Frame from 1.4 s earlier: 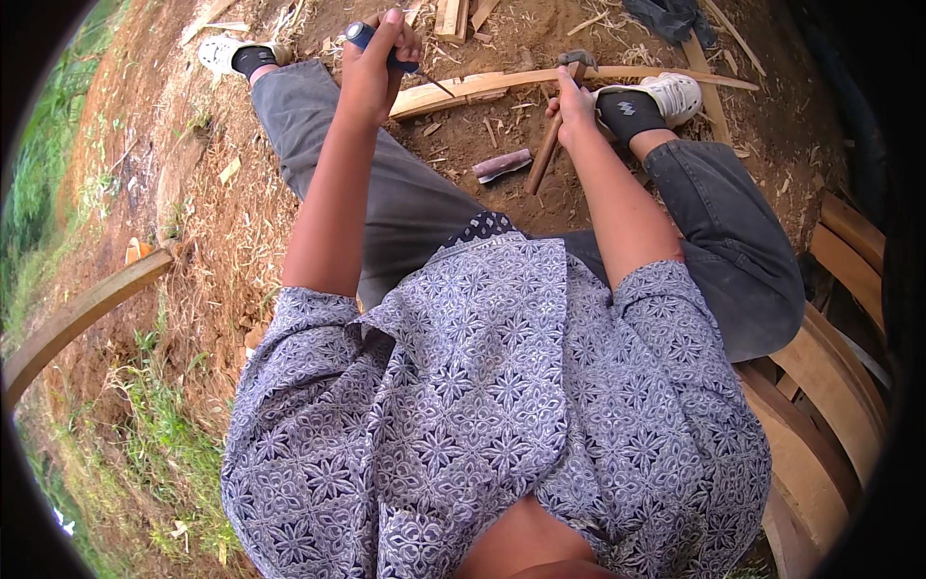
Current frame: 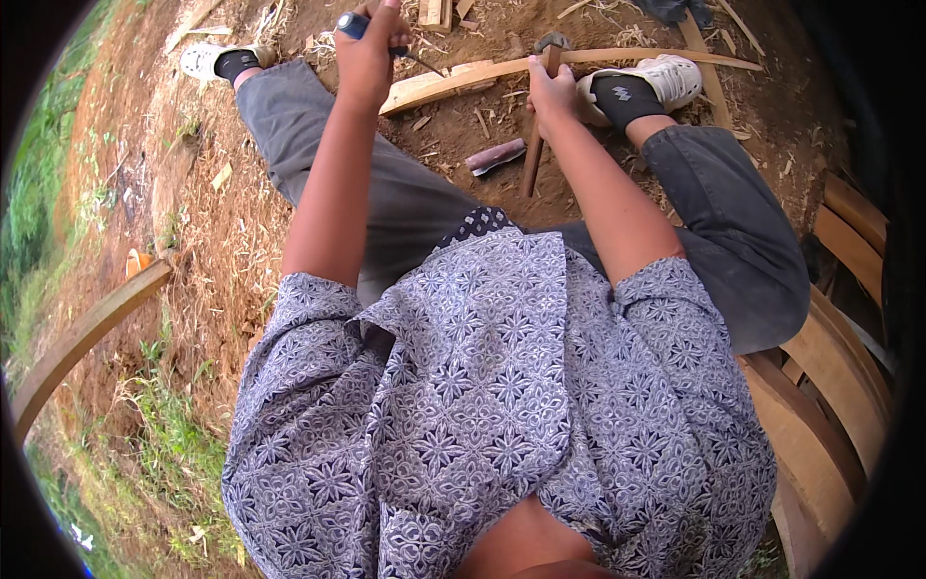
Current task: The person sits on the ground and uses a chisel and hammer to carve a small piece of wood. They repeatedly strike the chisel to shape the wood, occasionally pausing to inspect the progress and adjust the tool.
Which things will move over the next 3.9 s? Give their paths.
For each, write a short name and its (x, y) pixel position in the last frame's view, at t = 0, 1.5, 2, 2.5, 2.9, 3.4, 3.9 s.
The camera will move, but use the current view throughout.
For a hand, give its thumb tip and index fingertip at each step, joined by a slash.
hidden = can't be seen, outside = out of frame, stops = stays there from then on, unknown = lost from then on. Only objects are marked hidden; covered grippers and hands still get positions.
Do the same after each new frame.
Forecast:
blue-handled chisel: (391, 46) (427, 32) (436, 39) (455, 20) (456, 17) (457, 19) (473, 17)
claw hammer with wooden handle: (541, 113) (554, 105) (555, 104) (593, 78) outside outside outside
left hand: outside/(386, 20) (445, 2)/(438, 21) (462, 10)/(454, 28) (485, 16)/(471, 32) (489, 19)/(473, 33) (488, 19)/(475, 33) (497, 22)/(485, 30)
right hand: (531, 59)/(539, 72) (552, 51)/(555, 66) (552, 56)/(555, 68) (558, 34)/(566, 24) outside unknown

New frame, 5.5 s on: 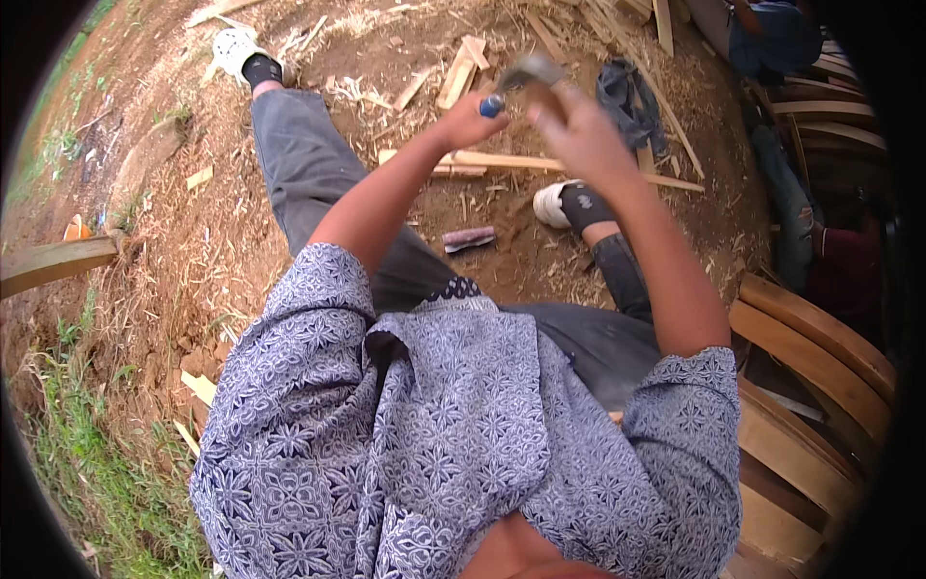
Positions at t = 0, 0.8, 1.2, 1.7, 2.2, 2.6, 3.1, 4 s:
blue-handled chisel: (489, 109) (468, 94) (413, 93) (487, 111) (494, 117) (497, 117) (504, 122) (507, 130)
claw hammer with wooden handle: (554, 113) (508, 175) (503, 199) (507, 213) (506, 213) (506, 213) (512, 210) (687, 164)
left hand: (509, 114)/(497, 118) (499, 89)/(487, 99) (420, 55)/(408, 69) (520, 115)/(498, 125) (523, 126)/(499, 132) (525, 126)/(500, 132) (528, 134)/(504, 138) (526, 141)/(509, 142)
right hand: (542, 101)/(545, 102) (494, 170)/(507, 160) (489, 188)/(502, 177) (487, 185)/(501, 178) (487, 186)/(500, 182) (487, 186)/(501, 182) (496, 178)/(503, 176) (704, 106)/(670, 93)

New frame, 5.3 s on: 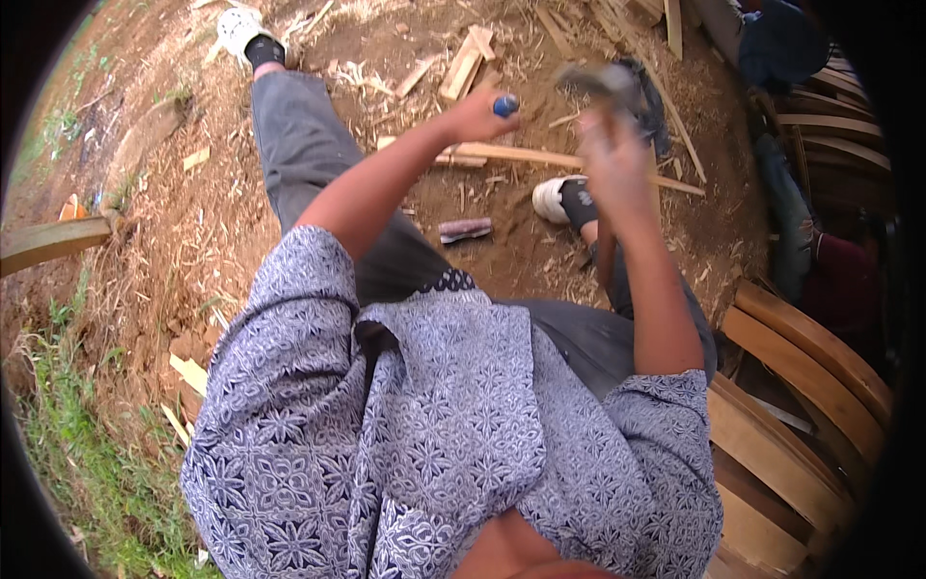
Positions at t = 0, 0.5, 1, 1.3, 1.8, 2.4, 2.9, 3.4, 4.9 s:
blue-handled chisel: (502, 109) (519, 118) (508, 105) (470, 93) (464, 85) (490, 112) (492, 117) (504, 120) (408, 80)
claw hammer with wooden handle: (606, 152) (634, 154) (584, 167) (521, 193) (518, 205) (516, 205) (520, 197) (714, 206) (520, 191)
left hand: (521, 119)/(505, 120) (532, 134)/(518, 132) (525, 118)/(512, 119) (503, 64)/(495, 74) (502, 72)/(479, 83) (521, 121)/(494, 125) (519, 129)/(497, 132) (527, 130)/(505, 132) (408, 39)/(402, 53)
right hand: (586, 113)/(588, 120) (628, 117)/(613, 120) (564, 134)/(564, 140) (504, 172)/(513, 171) (505, 174)/(511, 173) (503, 174)/(509, 173) (509, 170)/(510, 177) (732, 174)/(702, 149) (505, 170)/(513, 170)

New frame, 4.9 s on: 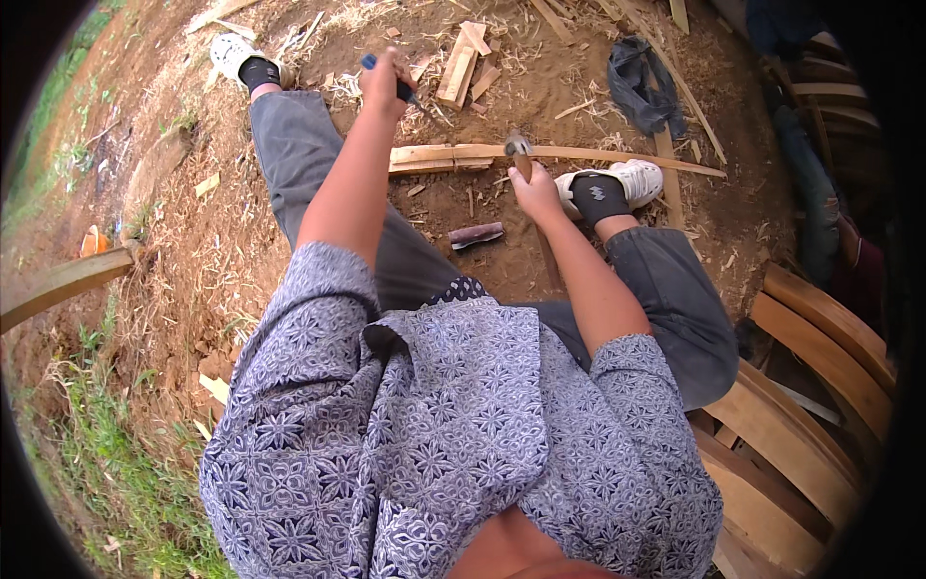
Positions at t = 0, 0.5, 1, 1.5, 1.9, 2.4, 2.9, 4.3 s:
blue-handled chisel: (402, 90) (404, 159) (364, 144) (405, 153) (436, 142) (298, 139) (190, 327) (302, 220)
claw hammer with wooden handle: (530, 188) (521, 186) (485, 177) (484, 175) (477, 168) (511, 164) (535, 179) (671, 304)
long thin wooden strip: (557, 152) (557, 152) (557, 152) (557, 152) (590, 153) (599, 152) (602, 151) (688, 248)
small flat piece of wood: hidden (432, 150) (434, 150) (434, 148) (450, 152) (364, 107) (212, 264) (259, 155)
left hand: (396, 49)/(392, 63) (400, 163)/(394, 154) (397, 166)/(394, 156) (404, 171)/(393, 152) (431, 149)/(424, 135) (328, 134)/(306, 127) (215, 290)/(213, 295) (303, 171)/(311, 174)
right hand: (512, 168)/(520, 167) (501, 165)/(512, 166) (474, 174)/(485, 168) (472, 172)/(482, 166) (466, 169)/(476, 167) (491, 159)/(493, 155) (530, 127)/(532, 132) (661, 269)/(667, 260)

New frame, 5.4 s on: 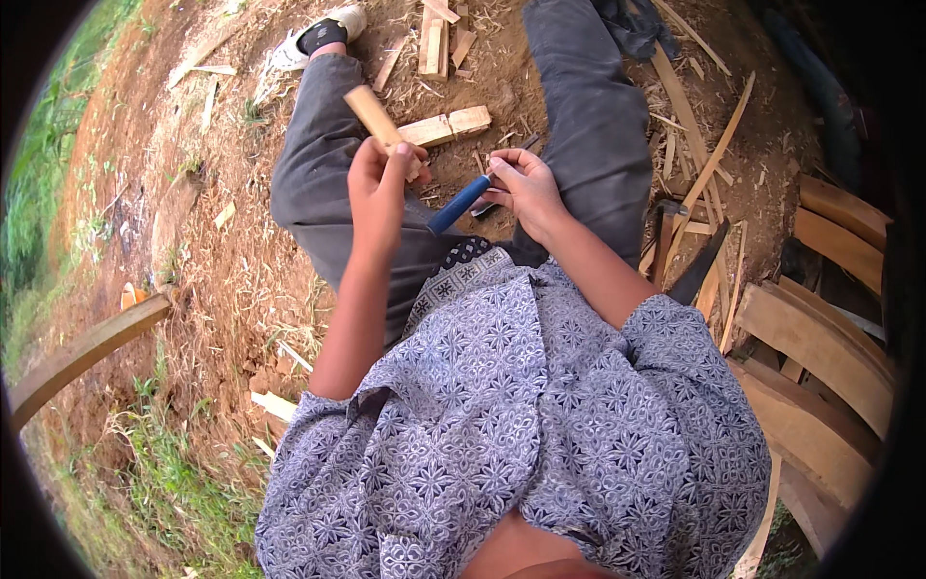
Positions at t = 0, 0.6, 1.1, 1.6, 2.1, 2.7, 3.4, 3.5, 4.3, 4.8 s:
blue-handled chisel: (475, 191) (507, 200) (507, 197) (513, 166) (519, 152) (529, 148) (528, 150) (532, 148) (530, 157) (508, 151)
small flat piece of wood: (380, 126) (442, 158) (430, 137) (440, 143) (444, 143) (449, 155) (450, 154) (451, 155) (455, 158) (452, 151)
left hand: (405, 147)/(412, 149) (440, 160)/(424, 159) (431, 140)/(414, 137) (442, 153)/(427, 151) (447, 154)/(432, 153) (458, 165)/(437, 162) (454, 162)/(436, 173) (457, 164)/(441, 182) (462, 167)/(449, 187) (465, 164)/(449, 184)
right hand: (495, 157)/(493, 159) (493, 169)/(501, 148) (492, 183)/(488, 155) (482, 150)/(465, 138) (487, 142)/(464, 133) (496, 141)/(474, 135) (492, 139)/(477, 131) (489, 138)/(480, 134) (483, 144)/(474, 140) (482, 140)/(472, 136)

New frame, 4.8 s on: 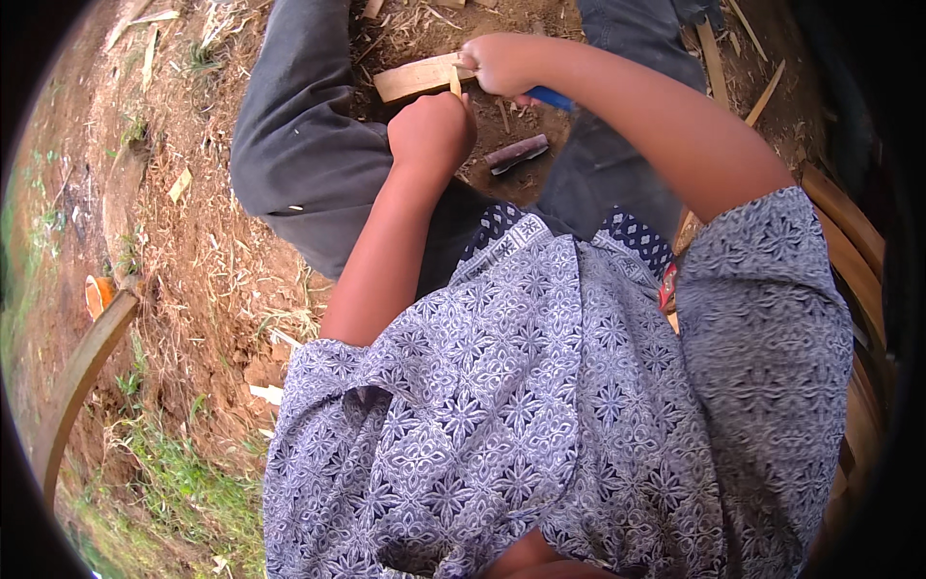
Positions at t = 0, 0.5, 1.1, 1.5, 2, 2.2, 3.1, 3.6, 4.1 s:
blue-handled chisel: (522, 87) (552, 95) (545, 89) (545, 91) (571, 101) (573, 105) (535, 115) (558, 104) (534, 102)
left hand: (473, 101)/(451, 122) (468, 98)/(448, 120) (471, 102)/(454, 127) (472, 103)/(455, 126) (475, 117)/(459, 130) (466, 126)/(462, 132) (463, 116)/(456, 124) (472, 108)/(456, 128) (476, 104)/(456, 124)
right hand: (493, 74)/(478, 66) (503, 82)/(491, 74) (503, 74)/(490, 67) (499, 78)/(487, 71) (522, 86)/(507, 75) (524, 89)/(510, 78) (491, 83)/(481, 71) (509, 88)/(497, 76) (491, 79)/(481, 71)

